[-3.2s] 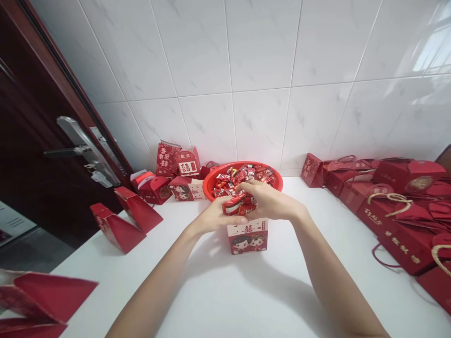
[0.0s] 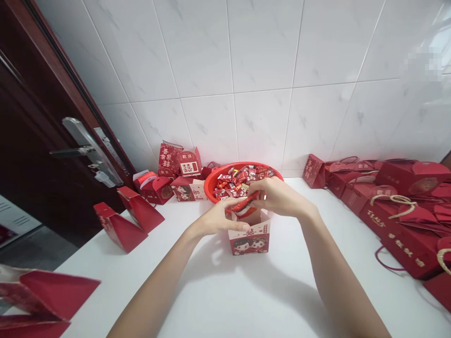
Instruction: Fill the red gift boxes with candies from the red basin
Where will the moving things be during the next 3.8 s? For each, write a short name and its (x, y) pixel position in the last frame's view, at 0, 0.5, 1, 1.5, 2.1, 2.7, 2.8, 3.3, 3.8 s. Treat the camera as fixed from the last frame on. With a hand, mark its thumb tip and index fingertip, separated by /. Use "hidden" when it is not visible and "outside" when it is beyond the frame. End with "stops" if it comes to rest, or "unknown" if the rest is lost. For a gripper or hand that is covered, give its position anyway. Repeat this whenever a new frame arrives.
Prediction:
red and cream gift box with cartoon couple: (249, 236) (250, 236) (249, 234) (255, 230) (268, 240) (303, 216) (324, 204) (330, 186) (328, 186)
left hand: (252, 229)/(254, 206) (251, 228)/(252, 199) (250, 218)/(253, 200) (247, 214)/(251, 190) (259, 220)/(260, 215) (261, 237)/(267, 224) (260, 237)/(267, 229) (261, 241)/(269, 237) (260, 243)/(270, 238)
right hand: (255, 201)/(251, 203) (259, 205)/(258, 207) (253, 202)/(250, 203) (265, 208)/(258, 194) (279, 215)/(279, 223) (329, 198)/(320, 204) (349, 188)/(338, 193) (341, 176)/(334, 177) (337, 171)/(342, 171)

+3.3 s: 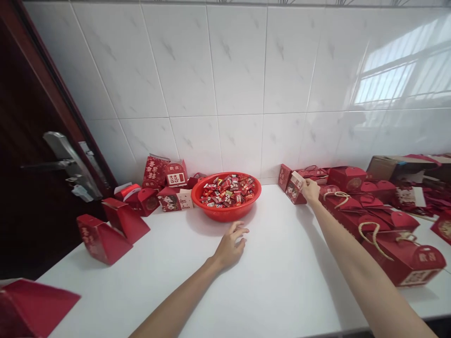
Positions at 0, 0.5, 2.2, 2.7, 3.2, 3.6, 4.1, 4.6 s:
red floral gift box with gold characters: outside outside (19, 325) (49, 301) (78, 278) (212, 229) (233, 221) (232, 224)
left hand: (243, 239)/(250, 235) (243, 240)/(250, 235) (49, 264)/(46, 258) unknown
right hand: (303, 181)/(299, 182) (299, 177)/(303, 176) outside outside (206, 330)/(199, 329) (227, 215)/(225, 213) (238, 194)/(245, 208) (237, 196)/(248, 208)

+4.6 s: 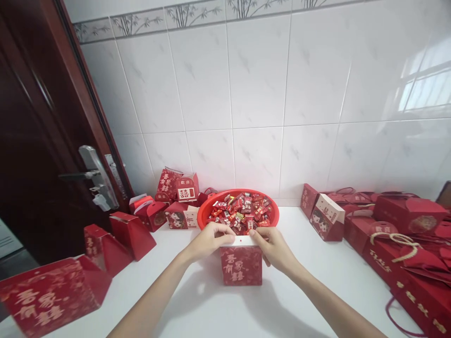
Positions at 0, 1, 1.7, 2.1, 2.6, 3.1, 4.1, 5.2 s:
bunch of red and white wrapped candies: hidden (234, 221) (231, 206) (234, 209) (234, 211) (236, 218) (243, 212) (242, 209)
left hand: (237, 238)/(235, 244) (230, 241)/(236, 220) (235, 211)/(232, 200) (238, 212)/(236, 202) (240, 219)/(239, 201) (231, 223)/(235, 216) (233, 232)/(237, 226) (240, 218)/(237, 208)
right hand: (248, 228)/(262, 245) (239, 217)/(240, 218) (240, 212)/(237, 212) (238, 217)/(239, 217) (243, 219)/(238, 211) (245, 227)/(238, 222) (248, 210)/(247, 204) (246, 207)/(246, 202)

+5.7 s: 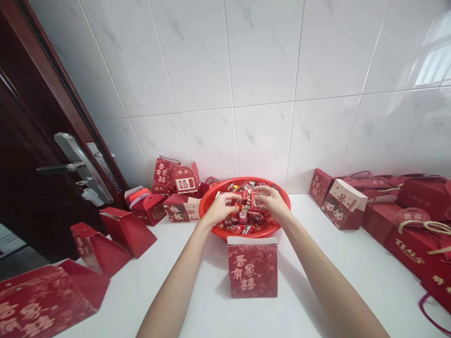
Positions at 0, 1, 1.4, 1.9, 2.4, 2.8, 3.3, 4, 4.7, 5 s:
bunch of red and white wrapped candies: (249, 199) (256, 198) (256, 196) (257, 197) (254, 197) (254, 196) (257, 194) (250, 196) stops
left hand: (239, 209)/(243, 200) (241, 225)/(251, 213) (245, 223)/(246, 216) (245, 218)/(246, 208) (244, 204)/(239, 202) (236, 209)/(240, 202) (244, 234)/(249, 217) (244, 206)/(240, 190) (240, 210)/(242, 187) (244, 208)/(244, 188)
right hand: (254, 197)/(252, 191) (260, 193)/(260, 186) (261, 191)/(260, 185) (262, 192)/(260, 185) (259, 193)/(257, 187) (260, 190)/(258, 186) (262, 195)/(260, 185) (257, 194)/(264, 190) (251, 197)/(253, 191) (250, 199)/(251, 193)

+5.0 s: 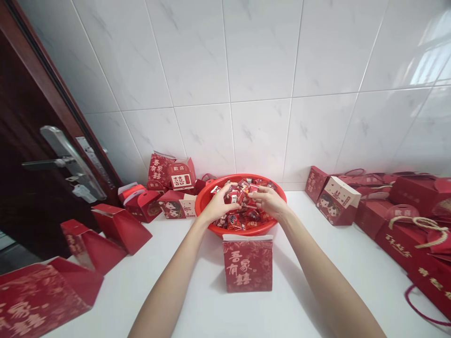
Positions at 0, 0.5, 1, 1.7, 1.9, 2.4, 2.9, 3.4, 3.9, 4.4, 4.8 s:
left hand: (240, 205)/(240, 185) (241, 196)/(238, 184) (239, 196)/(238, 186) (241, 195)/(241, 188) (239, 195)/(236, 187) (241, 192)/(238, 194) (240, 197)/(236, 184) (242, 201)/(241, 191) (240, 204)/(238, 197) (243, 198)/(239, 201) (243, 200)/(241, 200)
right hand: (246, 196)/(247, 190) (246, 196)/(246, 189) (243, 198)/(245, 192) (244, 199)/(245, 192) (244, 199)/(245, 191) (243, 201)/(244, 192) (242, 204)/(242, 193) (244, 202)/(243, 193) (243, 204)/(244, 194) (245, 204)/(241, 193) (244, 206)/(238, 192)

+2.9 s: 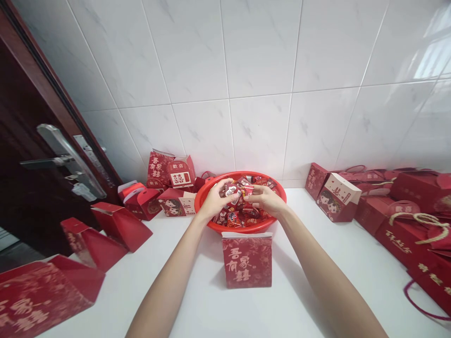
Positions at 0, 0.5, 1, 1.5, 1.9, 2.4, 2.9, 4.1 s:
left hand: (239, 195)/(236, 181) (241, 198)/(240, 188) (240, 201)/(238, 195) (242, 195)/(239, 198) (242, 197)/(241, 197) (242, 197)/(240, 199) (229, 195)/(235, 182) (232, 190)/(236, 184)
right hand: (241, 201)/(241, 191) (243, 199)/(243, 190) (243, 202)/(244, 191) (244, 202)/(241, 190) (243, 203)/(238, 189) (243, 202)/(242, 190) (247, 188)/(249, 185) (246, 201)/(241, 192)

